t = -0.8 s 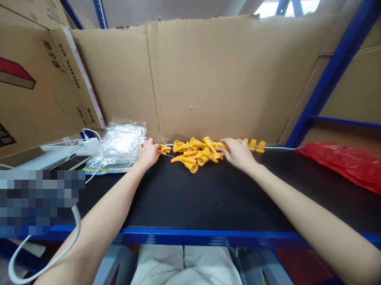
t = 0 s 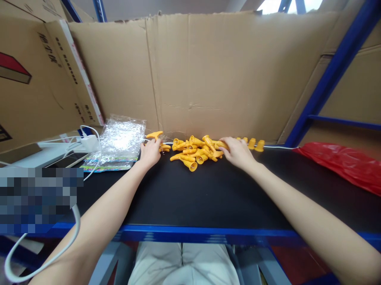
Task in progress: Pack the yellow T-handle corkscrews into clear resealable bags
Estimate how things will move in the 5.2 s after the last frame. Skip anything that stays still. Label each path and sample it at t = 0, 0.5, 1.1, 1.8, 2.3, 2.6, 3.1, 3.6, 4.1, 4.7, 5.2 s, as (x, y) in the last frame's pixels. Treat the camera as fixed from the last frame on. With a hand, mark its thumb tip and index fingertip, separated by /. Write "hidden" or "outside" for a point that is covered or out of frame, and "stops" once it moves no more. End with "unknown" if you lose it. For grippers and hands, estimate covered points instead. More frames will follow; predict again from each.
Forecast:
yellow plastic corkscrew sleeve: (221, 144) (238, 140) (237, 144) stops
left hand: (157, 150)/(162, 145) (155, 153)/(159, 151) (155, 152)/(157, 146) (181, 158)/(187, 158) (185, 162)/(191, 156) (185, 154)/(187, 149) (183, 144)/(185, 139) (189, 155)/(192, 142) (188, 156)/(189, 143) stops
right hand: (221, 147)/(219, 142) (235, 141)/(237, 135) (252, 154)/(255, 149) (239, 150)/(239, 151) (225, 156)/(222, 151) (223, 153)/(218, 146) (205, 157)/(202, 146) (207, 157)/(203, 149) (208, 154)/(203, 149) stops

